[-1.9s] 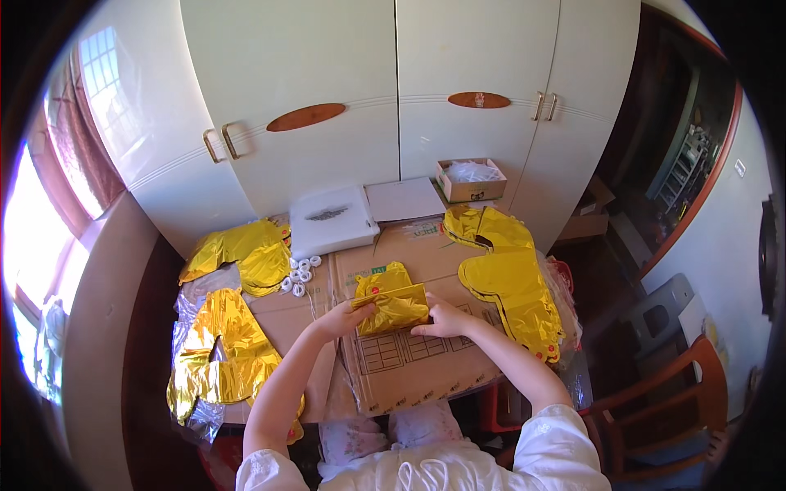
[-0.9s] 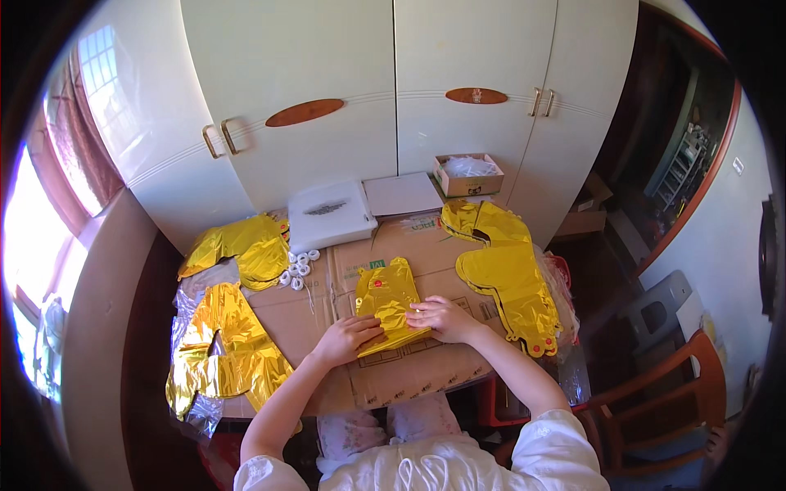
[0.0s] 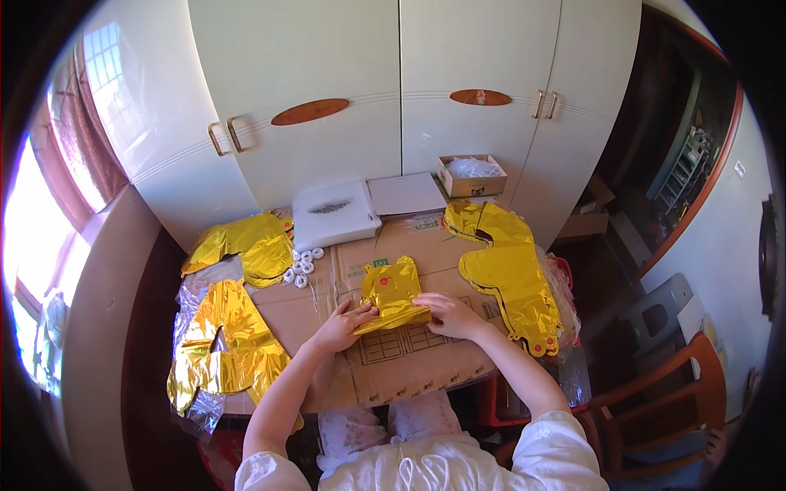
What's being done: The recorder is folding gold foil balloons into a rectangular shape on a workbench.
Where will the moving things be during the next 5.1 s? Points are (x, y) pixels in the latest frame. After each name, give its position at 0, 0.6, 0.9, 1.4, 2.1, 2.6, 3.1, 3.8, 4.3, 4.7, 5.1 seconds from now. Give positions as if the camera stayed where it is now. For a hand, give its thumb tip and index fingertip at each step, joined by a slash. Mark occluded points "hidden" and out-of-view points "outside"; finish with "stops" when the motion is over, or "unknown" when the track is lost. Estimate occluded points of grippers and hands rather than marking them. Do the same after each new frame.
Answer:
folded gold foil balloon: (393, 298) (398, 313) (398, 313) (398, 314) (397, 313) (396, 300) stops
left hand: (362, 328)/(380, 316) (365, 338)/(390, 324) (365, 337)/(393, 328) (366, 337)/(394, 329) (365, 336)/(393, 328) (366, 333)/(384, 320) (375, 327)/(373, 313) (371, 304)/(368, 303) (373, 293)/(363, 292) (375, 294)/(358, 284) (373, 293)/(361, 278)
right hand: (429, 320)/(420, 311) (442, 321)/(428, 312) (439, 323)/(425, 311) (443, 322)/(431, 314) (436, 330)/(426, 319) (430, 331)/(425, 319) (426, 319)/(428, 316) (423, 313)/(433, 313) (417, 301)/(429, 308) (421, 302)/(429, 298) (422, 304)/(418, 287)

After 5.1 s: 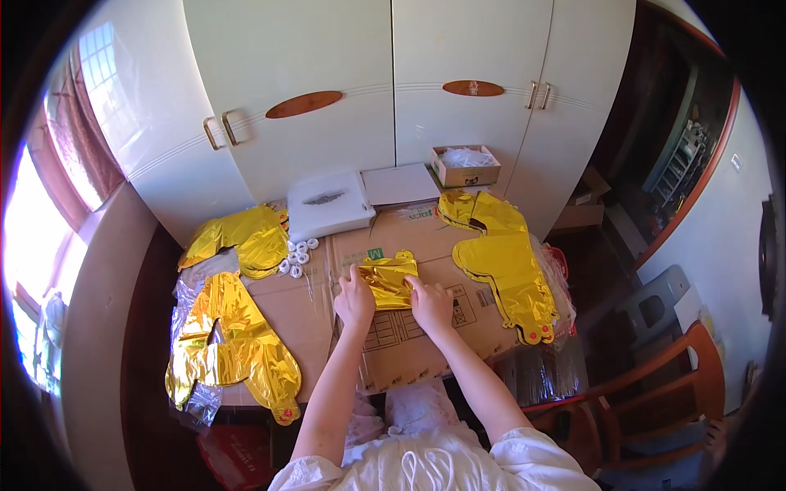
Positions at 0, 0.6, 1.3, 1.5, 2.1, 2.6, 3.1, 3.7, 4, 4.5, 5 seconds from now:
folded gold foil balloon: (388, 284) (386, 283) (391, 283) (389, 284) (388, 287) (385, 290) (383, 308) (383, 319) (383, 320) (378, 321) (375, 319)
left hand: (366, 282)/(354, 268) (361, 287)/(346, 269) (398, 289)/(375, 262) (398, 292)/(374, 264) (380, 288)/(371, 265) (393, 325)/(386, 305) (366, 312)/(374, 294) (377, 333)/(361, 302) (381, 342)/(362, 299) (365, 339)/(360, 306) (358, 362)/(364, 354)
right hand: (415, 292)/(410, 276) (415, 293)/(411, 274) (412, 295)/(411, 279) (418, 295)/(418, 280) (397, 289)/(404, 264) (396, 275)/(400, 265) (392, 331)/(398, 328) (404, 313)/(395, 292) (394, 311)/(384, 287) (383, 333)/(367, 311) (387, 338)/(372, 327)

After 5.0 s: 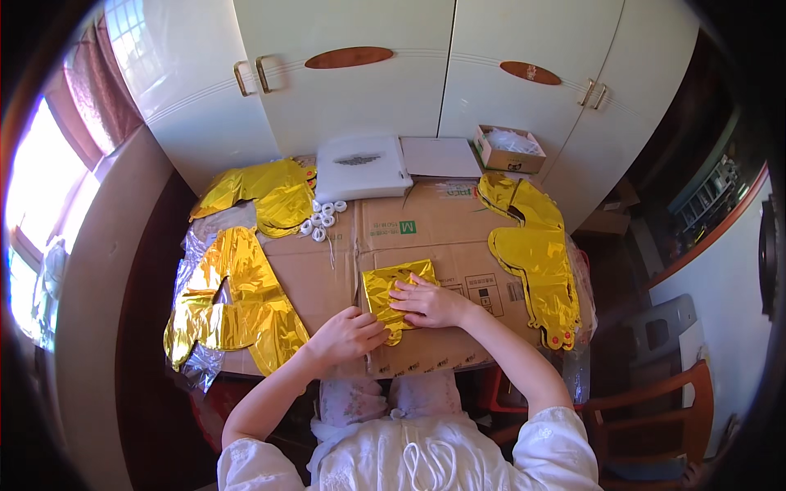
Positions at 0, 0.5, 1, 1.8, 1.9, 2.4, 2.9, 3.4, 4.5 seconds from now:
left hand: (373, 342)/(382, 334) (369, 338)/(382, 326) (372, 330)/(380, 321) (378, 302)/(368, 302) (378, 301)/(368, 302) (376, 303)/(365, 301) (366, 307)/(362, 297) (358, 310)/(365, 298) (397, 306)/(381, 267)
right hand: (406, 319)/(392, 305) (406, 311)/(399, 305) (404, 305)/(395, 296) (412, 286)/(409, 282) (412, 289)/(409, 283) (414, 306)/(398, 292) (409, 314)/(389, 299) (407, 315)/(391, 296) (406, 320)/(396, 297)

